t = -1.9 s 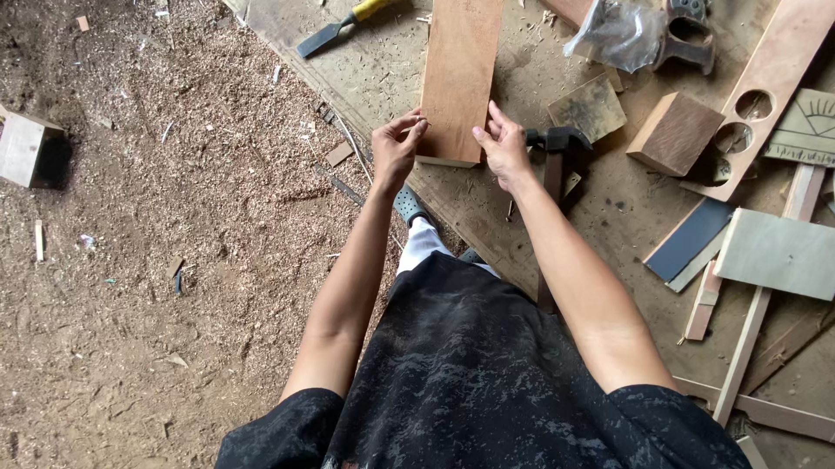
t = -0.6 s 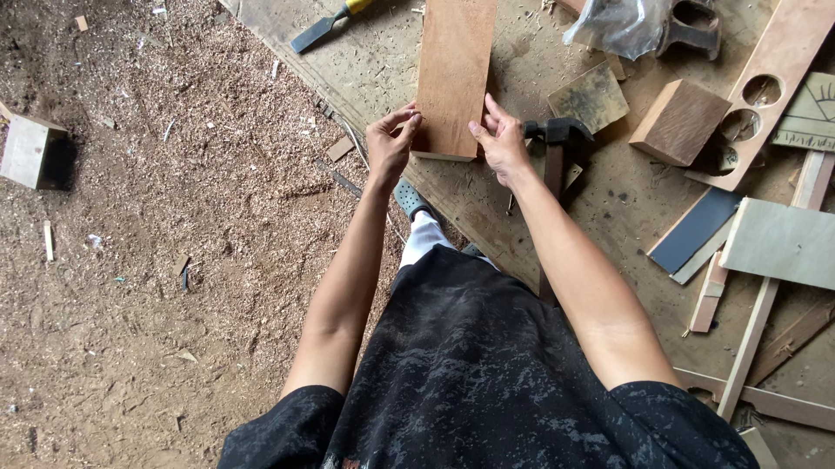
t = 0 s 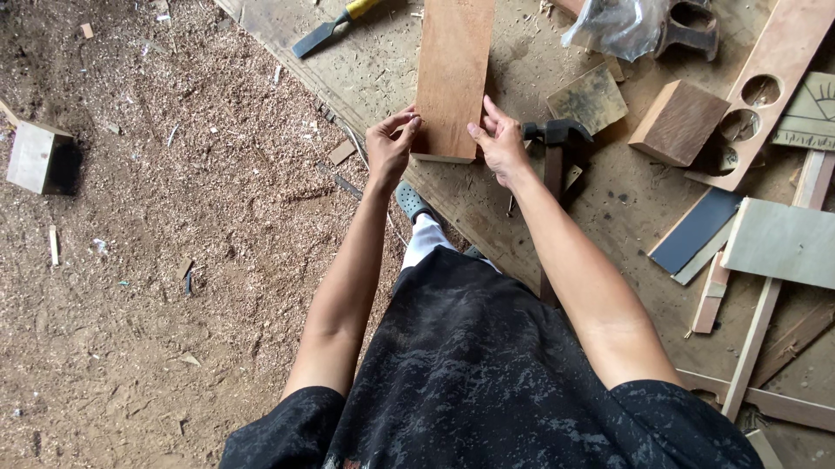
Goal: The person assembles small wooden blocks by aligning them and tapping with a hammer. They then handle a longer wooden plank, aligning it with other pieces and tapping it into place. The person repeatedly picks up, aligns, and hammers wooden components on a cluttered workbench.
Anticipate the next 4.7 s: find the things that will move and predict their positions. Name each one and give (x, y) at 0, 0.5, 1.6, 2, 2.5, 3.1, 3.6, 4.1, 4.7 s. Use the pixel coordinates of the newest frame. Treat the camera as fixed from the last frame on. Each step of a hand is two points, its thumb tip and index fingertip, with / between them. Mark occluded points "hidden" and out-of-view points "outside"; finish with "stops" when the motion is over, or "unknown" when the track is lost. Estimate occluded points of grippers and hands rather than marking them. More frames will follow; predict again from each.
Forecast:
claw hammer with wooden handle: (552, 175) (552, 175) (547, 182) (545, 165) (504, 191) (508, 194) (518, 189) (519, 181) (503, 138)
small nail: (417, 116) (474, 148) (478, 156) (470, 155) hidden hidden hidden (471, 163) (471, 163)
left hand: (417, 121)/(418, 116) (463, 149)/(464, 145) (462, 150)/(463, 147) (462, 148)/(464, 146) (459, 147)/(460, 143) (458, 146)/(460, 144) (460, 169)/(465, 137) (456, 161)/(436, 92) (433, 140)/(435, 122)
right hand: (467, 128)/(486, 96) (494, 123)/(502, 106) (529, 187)/(562, 166) (533, 171)/(537, 163) (504, 192)/(512, 193) (503, 199)/(508, 201) (515, 197)/(524, 194) (507, 187)/(515, 193) (473, 170)/(497, 144)

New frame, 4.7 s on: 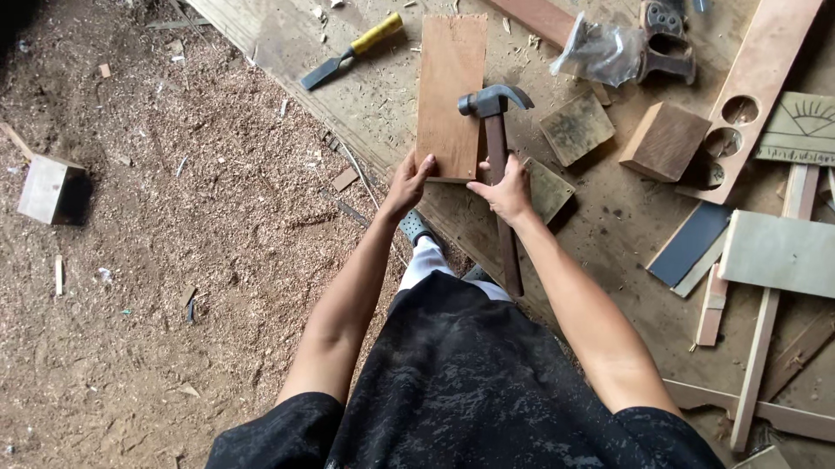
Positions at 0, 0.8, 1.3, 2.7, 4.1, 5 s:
claw hammer with wooden handle: (497, 152) (499, 151) (500, 150) (499, 148) (517, 196) (521, 196)
left hand: (432, 157)/(432, 141) (434, 154)/(429, 141) (433, 155)/(429, 146) (435, 143)/(424, 139) (451, 154)/(431, 139) (451, 157)/(428, 144)
right hand: (470, 185)/(492, 161) (475, 180)/(491, 160) (477, 169)/(492, 163) (473, 170)/(492, 161) (510, 200)/(522, 198) (513, 204)/(519, 199)

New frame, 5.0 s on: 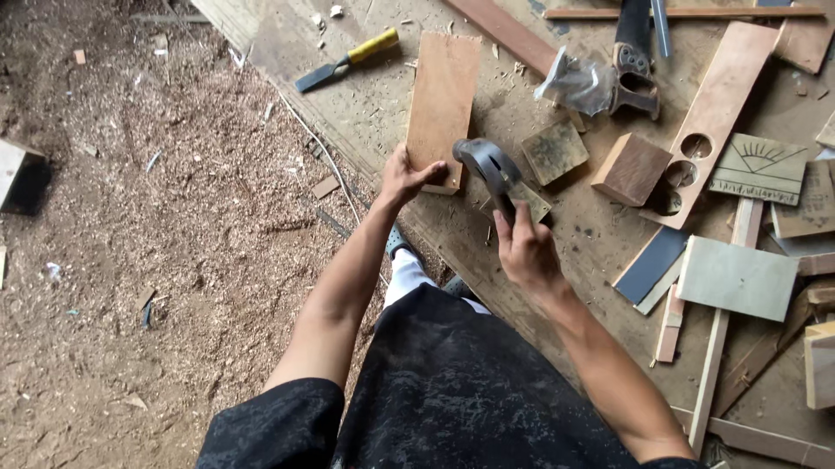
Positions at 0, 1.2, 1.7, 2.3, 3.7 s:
claw hammer with wooden handle: (508, 210) (505, 217) (503, 221) (489, 234) (560, 214)
left hand: (443, 167)/(421, 152) (443, 165)/(426, 155) (442, 166)/(426, 149) (444, 168)/(428, 149) (465, 177)/(461, 177)
right hand: (500, 216)/(505, 213) (499, 225)/(505, 221) (496, 229)/(504, 219) (484, 235)/(491, 231) (557, 208)/(552, 224)

